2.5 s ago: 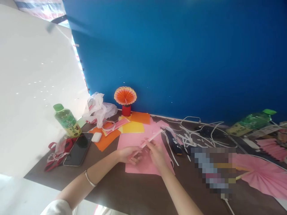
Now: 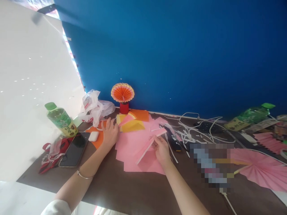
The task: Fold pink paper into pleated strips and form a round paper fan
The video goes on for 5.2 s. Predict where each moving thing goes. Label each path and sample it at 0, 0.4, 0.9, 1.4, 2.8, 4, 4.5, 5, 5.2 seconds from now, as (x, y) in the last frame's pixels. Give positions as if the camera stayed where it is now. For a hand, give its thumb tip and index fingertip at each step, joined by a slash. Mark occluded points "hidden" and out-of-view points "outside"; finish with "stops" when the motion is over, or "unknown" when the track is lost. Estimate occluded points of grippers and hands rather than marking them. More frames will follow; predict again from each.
pleated pink paper strip with yellow tips: (150, 143) (146, 145) (154, 139) (155, 140) (142, 125) (140, 124) (140, 126) stops
pleated pink paper strip with yellow tips: (121, 122) (136, 136) (133, 137) stops
thin white tape backing strip: (150, 145) (147, 148) (154, 139) (155, 140) (144, 125) (142, 124) stops
left hand: (119, 128)/(118, 128) (134, 136)/(133, 132) (140, 150)/(139, 141) (138, 151)/(137, 146) (137, 143)/(132, 146) stops
right hand: (154, 136)/(155, 137) (151, 137)/(151, 137) (157, 135)/(157, 136) (161, 133)/(161, 134) (140, 146)/(134, 142) stops

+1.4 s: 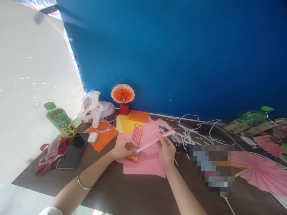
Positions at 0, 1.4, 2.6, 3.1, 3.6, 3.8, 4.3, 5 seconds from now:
pleated pink paper strip with yellow tips: (155, 142) (142, 126) (140, 126) (140, 127) (138, 127) (138, 127) (136, 125) (134, 123)
thin white tape backing strip: (155, 142) (144, 126) (142, 126) (142, 127) (141, 127) (140, 127) (139, 124) hidden
left hand: (138, 153)/(136, 148) (137, 144)/(131, 147) stops
right hand: (161, 135)/(161, 136) (140, 148)/(134, 143) (139, 148)/(134, 144) (139, 148)/(135, 144) (139, 148)/(134, 144) (139, 148)/(134, 144) (138, 146)/(134, 143) (138, 145)/(135, 141)

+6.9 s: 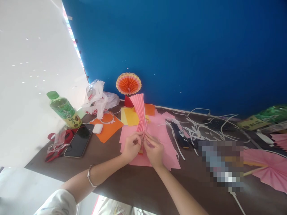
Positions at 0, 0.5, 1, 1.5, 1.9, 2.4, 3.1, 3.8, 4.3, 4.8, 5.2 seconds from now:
pleated pink paper strip with yellow tips: (140, 113) (141, 117) (144, 118) (145, 121) (143, 121) (145, 119) (138, 120) (134, 117) (135, 115) (143, 117) (144, 117)
thin white tape backing strip: hidden hidden (147, 118) (148, 121) (146, 121) (148, 119) (139, 120) (134, 115) (135, 115) (144, 117) (145, 117)
left hand: (142, 141)/(140, 146) (142, 139)/(139, 142) (144, 137)/(139, 138) (145, 138)/(140, 138) (144, 137)/(142, 138) (145, 138)/(142, 138) (143, 135)/(138, 133) (144, 137)/(136, 134) (143, 137)/(136, 135) (145, 140)/(138, 137) (145, 140)/(138, 138)
right hand: (145, 138)/(142, 134) (146, 138)/(142, 135) (147, 139)/(142, 136) (148, 140)/(144, 137) (148, 140)/(143, 136) (148, 140)/(144, 136) (146, 140)/(143, 137) (145, 138)/(145, 139) (145, 143)/(141, 141) (144, 143)/(143, 145) (145, 143)/(143, 146)

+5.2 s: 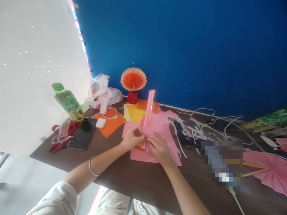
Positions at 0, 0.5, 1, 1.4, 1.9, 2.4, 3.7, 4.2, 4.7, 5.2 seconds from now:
pleated pink paper strip with yellow tips: (148, 113) (148, 113) (147, 114) (147, 114) (145, 114) (145, 114) (144, 114) (144, 119) (144, 112) (139, 112)
thin white tape backing strip: (150, 113) (149, 113) (148, 114) (148, 114) (146, 114) (146, 114) (144, 114) (145, 119) (144, 112) (140, 112)
left hand: (149, 136)/(141, 134) (150, 136)/(141, 134) (148, 136)/(141, 134) (148, 136)/(140, 134) (147, 135)/(140, 133) (148, 135)/(140, 134) (148, 134)/(139, 133) (147, 132)/(141, 132) stops
right hand: (148, 139)/(146, 142) (148, 139)/(145, 141) (148, 140)/(145, 142) (148, 140)/(144, 142) (149, 140)/(147, 142) (148, 143)/(144, 143) (149, 141)/(148, 143) (148, 142)/(145, 142) (149, 138)/(148, 135) (150, 141)/(143, 135)

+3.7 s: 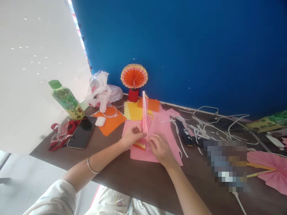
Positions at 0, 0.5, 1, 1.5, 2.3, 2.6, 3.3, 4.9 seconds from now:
pleated pink paper strip with yellow tips: (145, 112) (145, 118) (144, 111) (139, 110) (148, 111) (152, 112) (163, 119) (145, 118)
thin white tape backing strip: (145, 112) (146, 118) (144, 111) (141, 110) (150, 111) (154, 112) (163, 124) (202, 108)
left hand: (148, 133)/(140, 132) (148, 132)/(141, 131) (146, 130)/(141, 130) (147, 130)/(141, 130) (148, 137)/(145, 130) (149, 138)/(146, 132) (148, 139)/(144, 136) (126, 134)/(127, 128)
right hand: (150, 140)/(148, 143) (148, 141)/(145, 141) (150, 138)/(148, 134) (150, 140)/(143, 134) (150, 136)/(147, 137) (150, 136)/(147, 137) (171, 127)/(170, 126) (201, 113)/(207, 111)

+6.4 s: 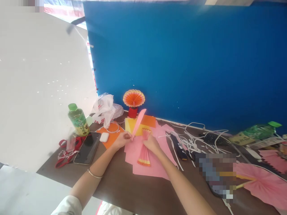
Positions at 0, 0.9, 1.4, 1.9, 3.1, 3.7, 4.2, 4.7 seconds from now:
pleated pink paper strip with yellow tips: (138, 124) (145, 128) (145, 128) (146, 128) (152, 136) (148, 131) (152, 134) (163, 141)
pleated pink paper strip with yellow tips: (145, 147) (163, 150) (165, 153) (166, 156) (163, 156) (158, 151) (158, 152) (141, 142)
left hand: (133, 141)/(130, 138) (137, 149)/(138, 147) (138, 149)/(138, 147) (137, 149)/(138, 148) (143, 159)/(147, 150) (143, 156)/(146, 148) (145, 161)/(149, 154) (148, 166)/(154, 158)
right hand: (143, 140)/(144, 141) (164, 141)/(159, 141) (163, 144)/(160, 142) (167, 142)/(161, 143) (164, 146)/(162, 145) (158, 145)/(154, 143) (157, 144)/(158, 144) (165, 144)/(159, 144)

